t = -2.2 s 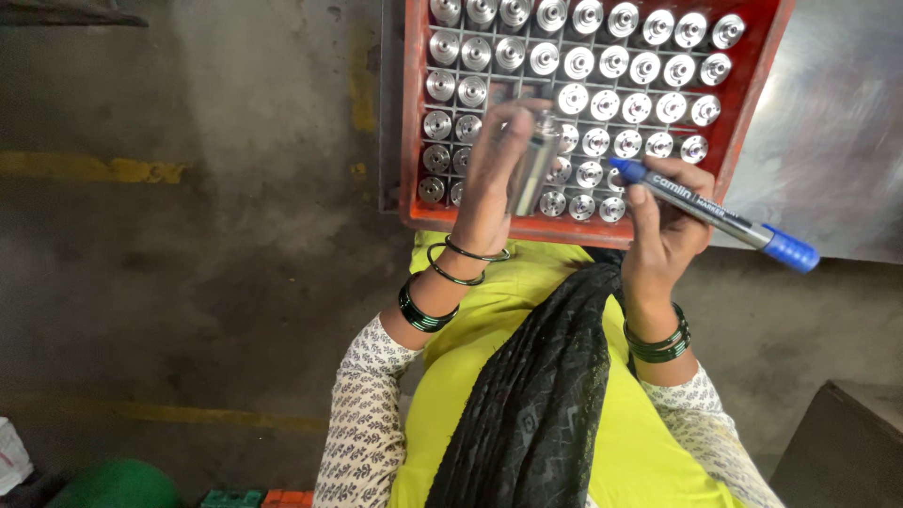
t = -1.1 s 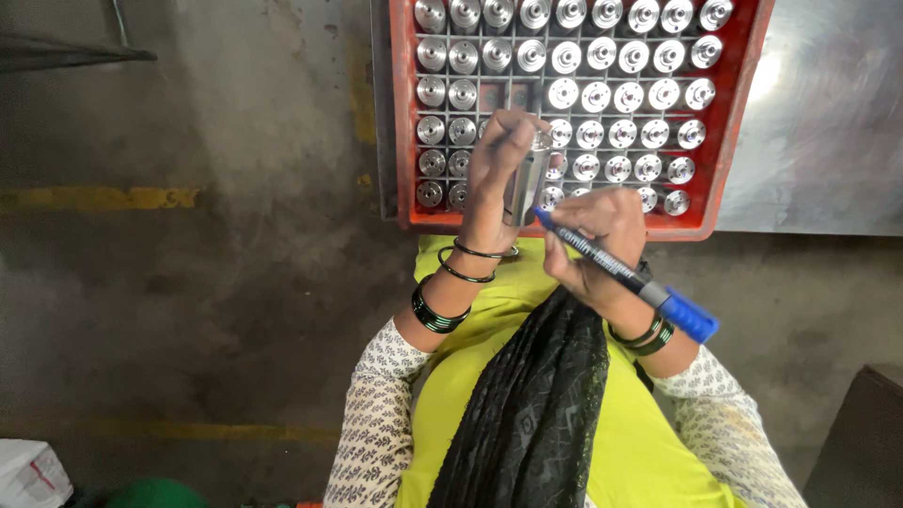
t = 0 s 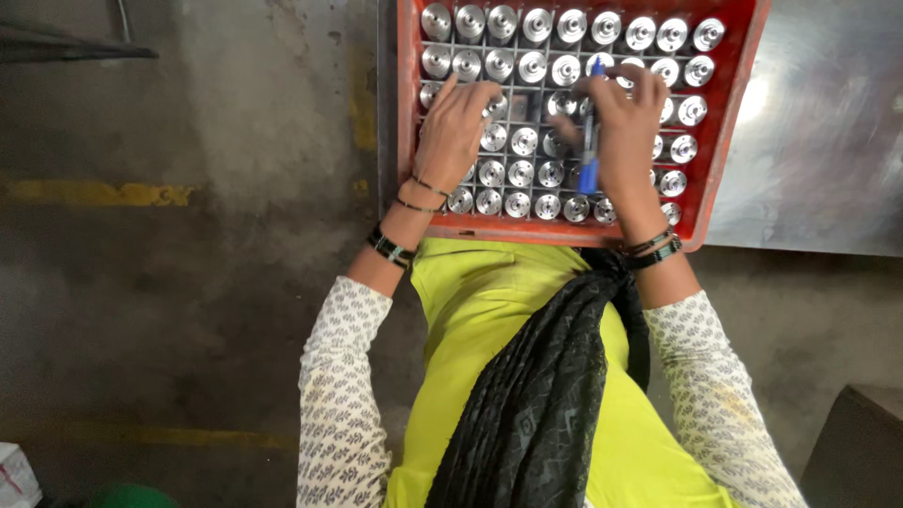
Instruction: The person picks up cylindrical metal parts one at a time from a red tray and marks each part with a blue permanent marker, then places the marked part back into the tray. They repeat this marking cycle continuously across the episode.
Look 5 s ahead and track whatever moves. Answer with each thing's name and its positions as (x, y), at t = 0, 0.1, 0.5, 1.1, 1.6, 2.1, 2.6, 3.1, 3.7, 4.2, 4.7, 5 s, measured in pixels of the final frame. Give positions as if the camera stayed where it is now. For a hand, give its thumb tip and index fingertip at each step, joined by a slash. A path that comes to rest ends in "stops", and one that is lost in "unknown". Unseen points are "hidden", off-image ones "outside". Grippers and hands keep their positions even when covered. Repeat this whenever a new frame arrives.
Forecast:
blue permanent marker: (591, 127) (576, 126) (599, 208) (668, 275) (640, 289) (624, 293) (644, 148) (614, 161) (638, 252) (632, 259) (637, 260) (684, 281)
cylindrical metal part: (562, 104) (560, 106) (526, 140) (530, 185) (539, 192) (542, 185) (527, 109) (523, 101) stops
cylindrical metal part: (595, 110) (595, 110) (595, 110) (595, 110) (595, 110) (595, 110) (595, 110) (578, 108) (518, 171) (532, 173) (542, 176) (553, 168)
left hand: (489, 114)/(498, 89) (502, 124)/(490, 91) (478, 123)/(527, 112) (533, 153)/(540, 146) (525, 142)/(547, 151) (523, 146)/(546, 146) (521, 121)/(538, 95) (511, 105)/(527, 92) (508, 129)/(529, 125) (509, 125)/(539, 133) (514, 119)/(544, 134) (538, 134)/(549, 128)
right hand: (552, 115)/(583, 94) (543, 119)/(570, 94) (535, 177)/(580, 162) (575, 221)/(594, 210) (567, 234)/(580, 222) (559, 232)/(576, 224) (618, 117)/(636, 100) (577, 142)/(589, 121) (561, 210)/(585, 193) (560, 209)/(580, 201) (571, 208)/(592, 198) (604, 218)/(635, 201)

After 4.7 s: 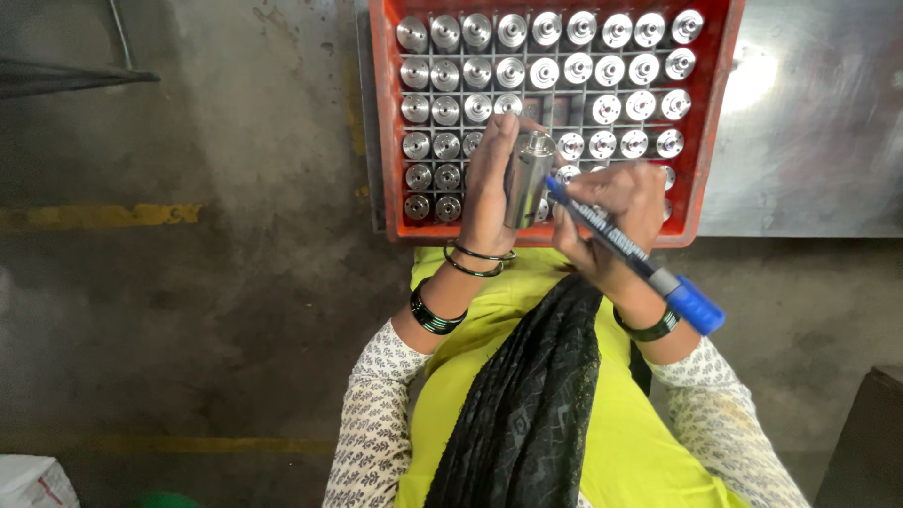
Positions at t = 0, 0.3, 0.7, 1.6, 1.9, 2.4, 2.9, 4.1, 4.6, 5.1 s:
blue permanent marker: (634, 254) (682, 273) (689, 174) (655, 106) (619, 198) (677, 268) (646, 286) (738, 139) (671, 106) (661, 237)
cylindrical metal part: (528, 179) (539, 171) (549, 111) (555, 100) (547, 99) stops
cylindrical metal part: (605, 109) (605, 109) (605, 109) (632, 95) (561, 141) (555, 163) (557, 170) (580, 106) (583, 97) (583, 97)
cylindrical metal part: (641, 106) (641, 106) (641, 106) (641, 106) (641, 106) (641, 106) (641, 106) (641, 106) (649, 93) (517, 149)
left hand: (502, 122)/(534, 133) (528, 134)/(539, 127) (549, 139)/(565, 109) (538, 95)/(567, 83) (536, 101)/(573, 108) (531, 107)/(570, 111) (547, 126)/(565, 123) (576, 125)/(598, 100) (587, 108)/(579, 70) (506, 105)/(522, 113)
right hand: (566, 205)/(584, 195) (599, 214)/(628, 196) (656, 119)/(674, 109) (594, 110)/(654, 71) (566, 168)/(613, 145) (591, 214)/(614, 196) (578, 212)/(596, 208) (708, 83)/(718, 74) (626, 103)/(665, 72) (620, 213)/(640, 169)

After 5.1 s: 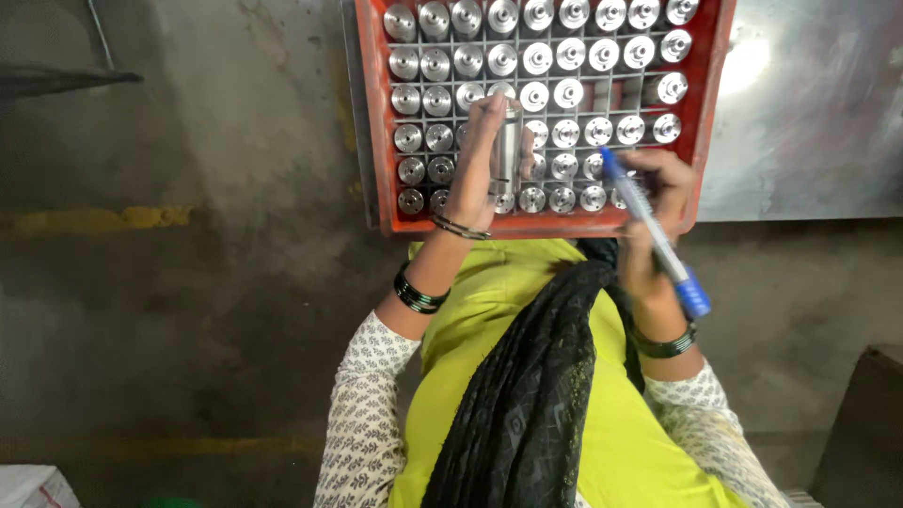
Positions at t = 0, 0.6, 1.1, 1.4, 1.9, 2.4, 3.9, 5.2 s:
blue permanent marker: (653, 231) (603, 260) (630, 271) (616, 276) (793, 120) (670, 96) (671, 249) (612, 303)
cylindrical metal part: (506, 145) (526, 162) (538, 171) (537, 168) (603, 93) (602, 91) (596, 102) (596, 102)
cylindrical metal part: (670, 89) (670, 89) (670, 89) (670, 89) (670, 89) (661, 88) (519, 185) (529, 198)
left hand: (495, 101)/(512, 109) (534, 132)/(532, 122) (525, 125)/(537, 128) (523, 118)/(536, 124) (600, 100)/(630, 78) (602, 118)/(619, 81) (492, 138)/(529, 134) (509, 142)/(538, 155)
right hand: (611, 208)/(631, 164) (547, 206)/(560, 196) (566, 212)/(580, 202) (557, 224)/(579, 214) (762, 72)/(785, 65) (658, 92)/(672, 74) (583, 218)/(610, 202) (541, 235)/(563, 229)

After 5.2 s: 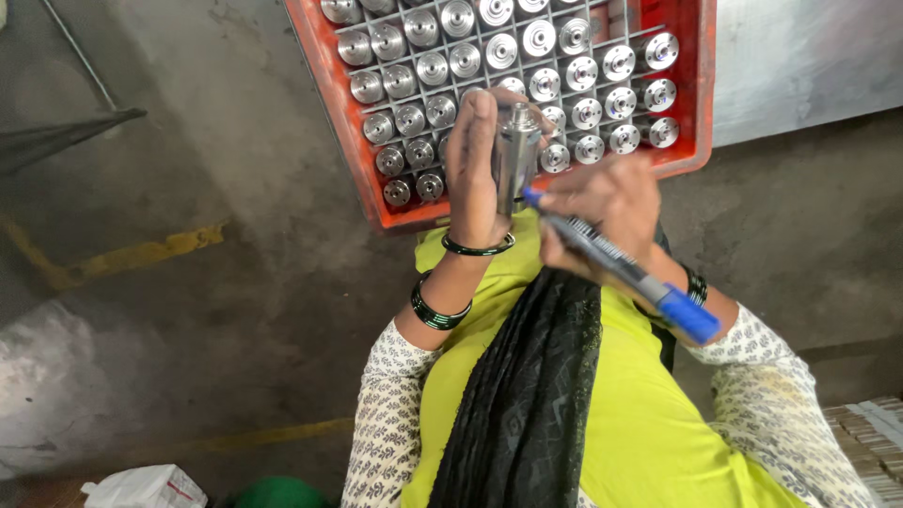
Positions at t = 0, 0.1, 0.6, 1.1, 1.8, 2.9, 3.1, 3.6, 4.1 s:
blue permanent marker: (621, 264) (620, 268) (730, 72) (714, 47) (707, 193) (678, 236) (651, 261) (676, 250) (671, 151)
cylindrical metal part: (516, 158) (515, 158) (649, 12) (618, 15) stops
cylindrical metal part: (659, 51) (659, 51) (659, 51) (659, 51) (529, 129) (516, 163) (513, 158) (517, 157) (528, 167)
left hand: (480, 101)/(518, 108) (479, 102)/(515, 106) (527, 93)/(505, 56) (508, 100)/(497, 77) (507, 71)/(560, 69) (505, 107)/(539, 100) (516, 98)/(530, 99) (496, 95)/(528, 94) (517, 105)/(540, 92)
right hand: (532, 199)/(553, 190) (531, 215)/(549, 199) (651, 30)/outside (682, 53)/(710, 23) (636, 181)/(655, 132) (569, 173)/(592, 164) (553, 207)/(576, 194) (581, 201)/(609, 183) (601, 128)/(637, 102)

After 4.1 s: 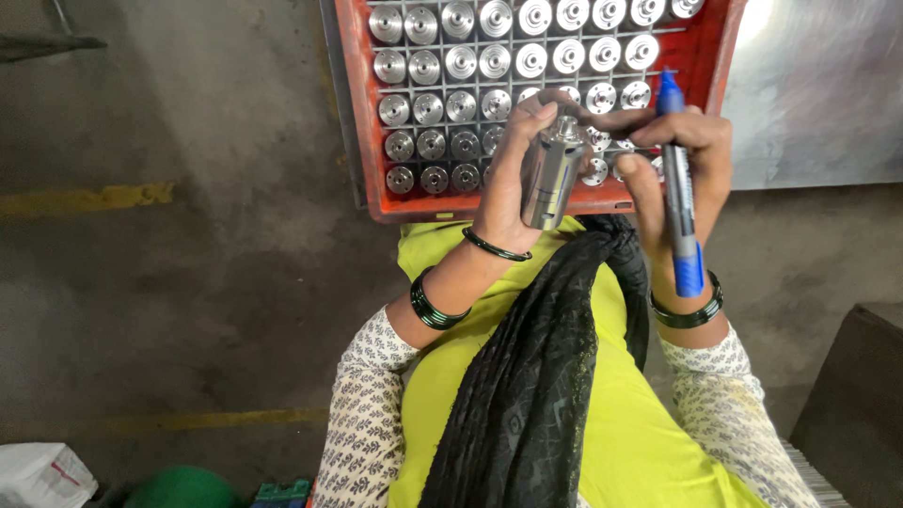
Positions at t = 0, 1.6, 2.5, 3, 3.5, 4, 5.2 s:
blue permanent marker: (679, 183) (696, 124) (631, 189) (664, 170) (697, 176) (700, 173) (635, 243)
cylindrical metal part: (553, 174) hidden outside stops
cylindrical metal part: (635, 96) (635, 96) (521, 123) (508, 122) (531, 126) (524, 124) (535, 136)
left hand: (540, 114)/(561, 107) outside (487, 66)/(536, 66) (490, 61)/(526, 70) (520, 62)/(559, 61) (512, 60)/(550, 63) (547, 92)/(550, 69)
right hand: (618, 151)/(654, 133) (657, 90)/(697, 79) (570, 165)/(619, 132) (595, 133)/(621, 104) (613, 146)/(635, 130) (614, 142)/(638, 128) (563, 175)/(580, 164)

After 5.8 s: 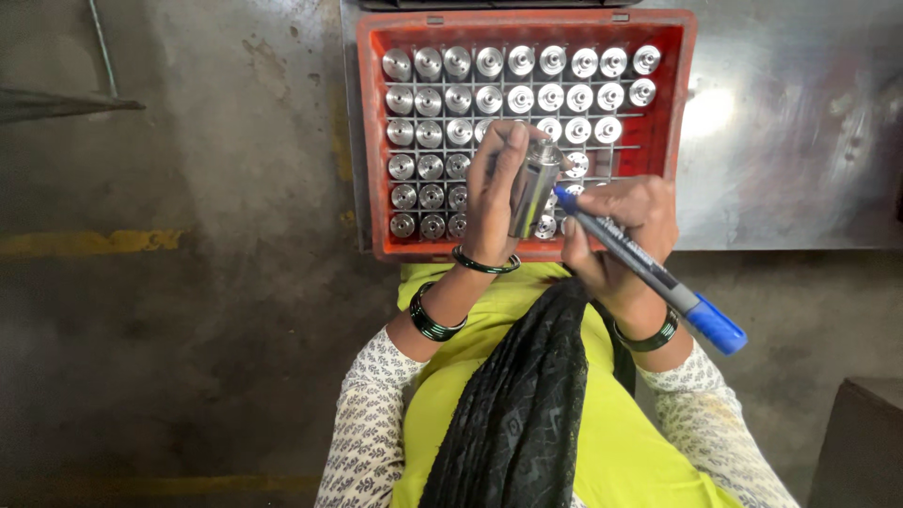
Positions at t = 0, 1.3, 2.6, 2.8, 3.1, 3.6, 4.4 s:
blue permanent marker: (649, 270) (639, 161) (605, 234) (644, 229) (667, 239) stops
cylindrical metal part: (535, 190) (635, 129) stops
cylindrical metal part: (576, 165) (576, 165) (520, 170) (522, 168) (520, 160) (519, 158) (513, 166)
left hand: (515, 137)/(535, 142) (506, 144)/(500, 134) (496, 128)/(530, 136) (508, 121)/(529, 121) (509, 114)/(526, 114) (499, 111)/(523, 115) (497, 113)/(514, 126)
right hand: (569, 214)/(588, 206) (649, 142)/(639, 125) (565, 203)/(597, 172) (582, 197)/(606, 173) (588, 204)/(612, 190) stops

